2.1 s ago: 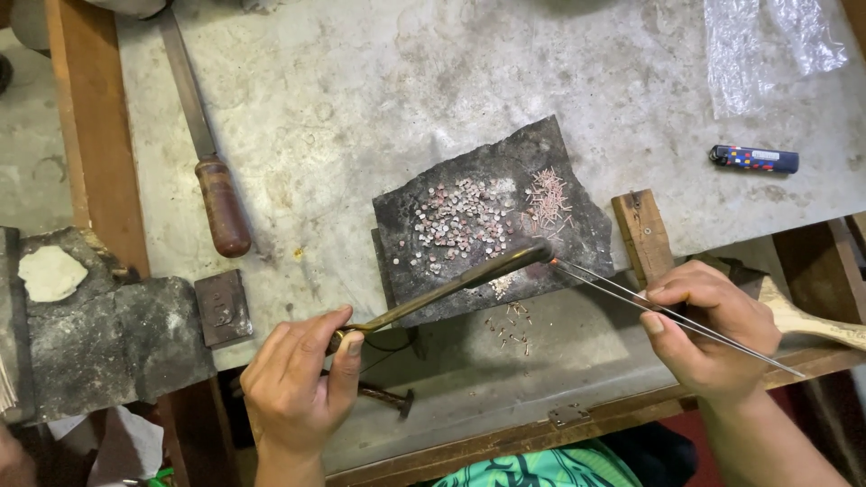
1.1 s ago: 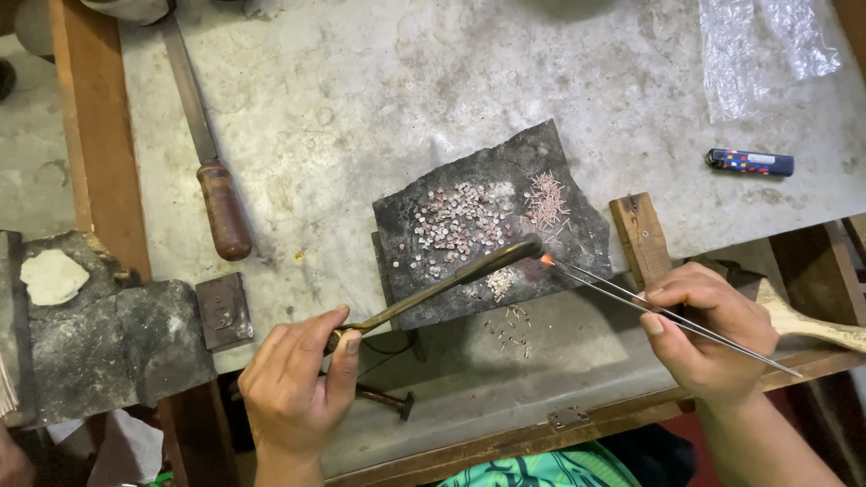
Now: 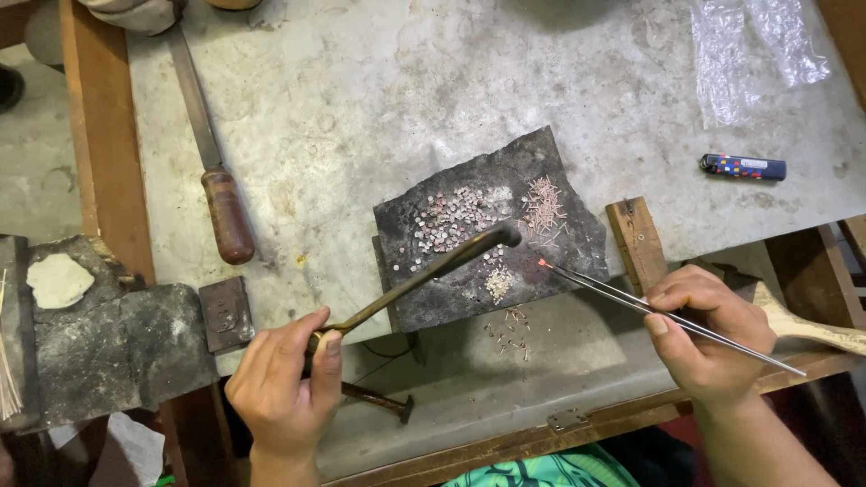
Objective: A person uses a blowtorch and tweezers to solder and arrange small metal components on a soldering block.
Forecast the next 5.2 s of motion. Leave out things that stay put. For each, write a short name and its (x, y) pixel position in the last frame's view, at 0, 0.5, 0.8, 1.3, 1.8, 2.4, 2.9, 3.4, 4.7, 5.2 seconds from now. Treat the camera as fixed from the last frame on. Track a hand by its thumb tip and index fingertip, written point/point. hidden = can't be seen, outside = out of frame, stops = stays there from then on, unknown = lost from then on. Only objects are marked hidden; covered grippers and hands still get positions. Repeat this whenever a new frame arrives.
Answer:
brass blowtorch: (386, 299) (360, 291) (356, 291) (344, 292) (339, 296) (351, 296) (346, 297) (347, 297) (410, 316) (408, 314)
long metal tweezers: (674, 319) (671, 319) (671, 324) (666, 360) (664, 311) (677, 360) (711, 383) (707, 306) (671, 320) (677, 321)
left hand: (335, 337)/(323, 317) (305, 342)/(299, 318) (304, 341)/(298, 319) (295, 345)/(289, 323) (291, 351)/(288, 325) (301, 343)/(295, 321) (298, 345)/(294, 320) (298, 344)/(293, 322) (362, 349)/(351, 324) (360, 347)/(349, 324)
right hand: (648, 311)/(659, 303) (647, 311)/(657, 304) (642, 311)/(652, 309) (655, 352)/(660, 352) (641, 311)/(649, 293) (654, 357)/(662, 344) (680, 373)/(689, 362) (728, 309)/(711, 295) (656, 319)/(661, 308) (657, 320)/(662, 309)

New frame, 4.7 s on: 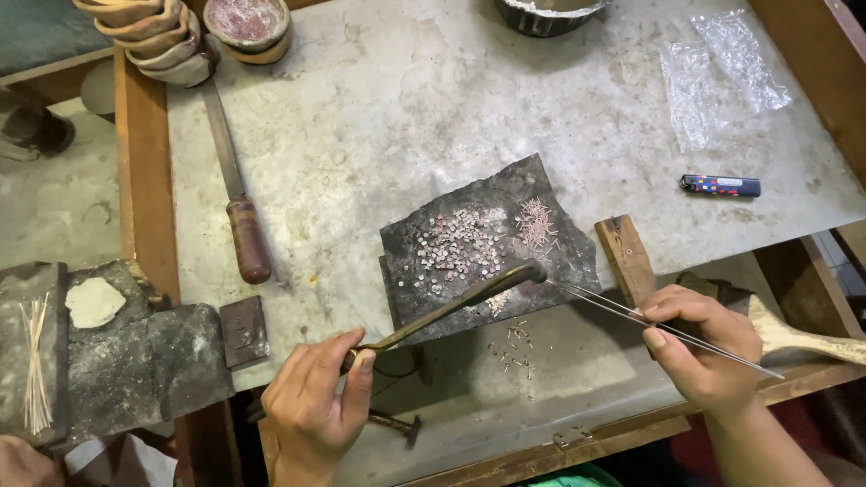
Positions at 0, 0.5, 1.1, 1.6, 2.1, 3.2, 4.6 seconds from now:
brass blowtorch: (414, 326) (412, 324) (414, 326) (406, 325) (397, 322) (414, 326) (412, 328)
left hand: (369, 356)/(360, 334) (368, 354)/(358, 334) (370, 355)/(361, 333) (362, 355)/(352, 335) (348, 358)/(341, 338) (371, 356)/(360, 336) (365, 360)/(357, 337)

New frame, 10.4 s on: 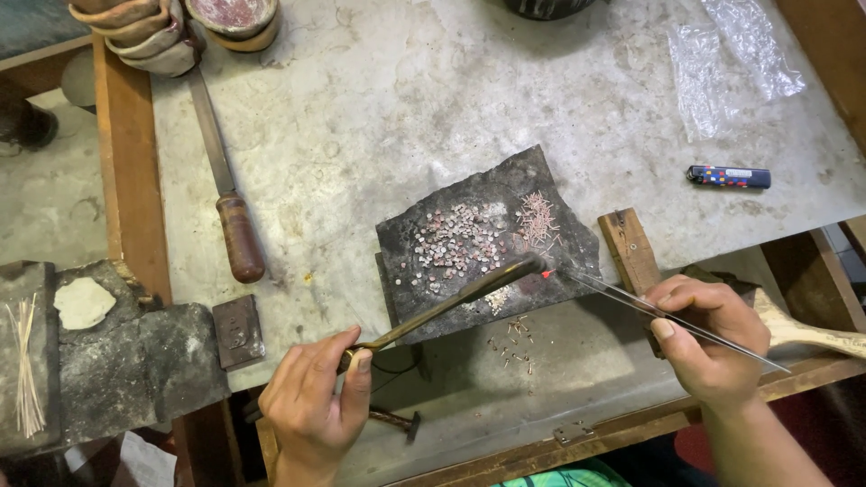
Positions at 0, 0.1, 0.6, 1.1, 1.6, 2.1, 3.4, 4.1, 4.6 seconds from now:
brass blowtorch: (410, 325) (408, 323) (385, 317) (340, 304) (317, 297) (317, 296) (318, 291) (310, 275) (292, 262)
long metal tweezers: (675, 321) (675, 321) (681, 318) (680, 330) (691, 343) (709, 340) (744, 286) (816, 286) (811, 296)
left hand: (366, 359)/(356, 334) (364, 360)/(354, 335) (338, 356)/(330, 335) (297, 351)/(289, 332) (272, 353)/(270, 335) (275, 354)/(269, 334) (277, 348)/(273, 329) (280, 337)/(270, 320) (267, 323)/(253, 306)
right hand: (659, 321)/(667, 307) (659, 321)/(668, 307) (661, 317)/(668, 304) (669, 332)/(672, 320) (675, 342)/(680, 332) (692, 339)/(697, 327) (777, 289)/(761, 293) (829, 290)/(822, 281) (826, 300)/(814, 292)

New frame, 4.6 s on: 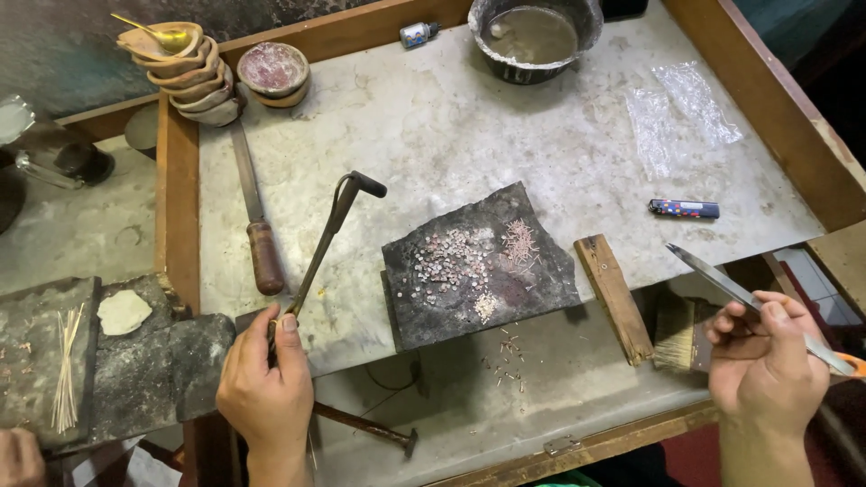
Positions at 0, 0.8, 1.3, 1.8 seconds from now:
brass blowtorch: (310, 275) (323, 245) (318, 262) (317, 261)
long metal tweezers: (758, 306) (703, 385) (722, 366) (728, 365)
left hand: (287, 322)/(275, 309) (312, 291)/(299, 266) (304, 349)/(281, 321) (385, 449)/(369, 416)
right hand: (769, 308)/(760, 302) (689, 388)/(698, 374) (723, 367)/(727, 354) (728, 365)/(732, 353)

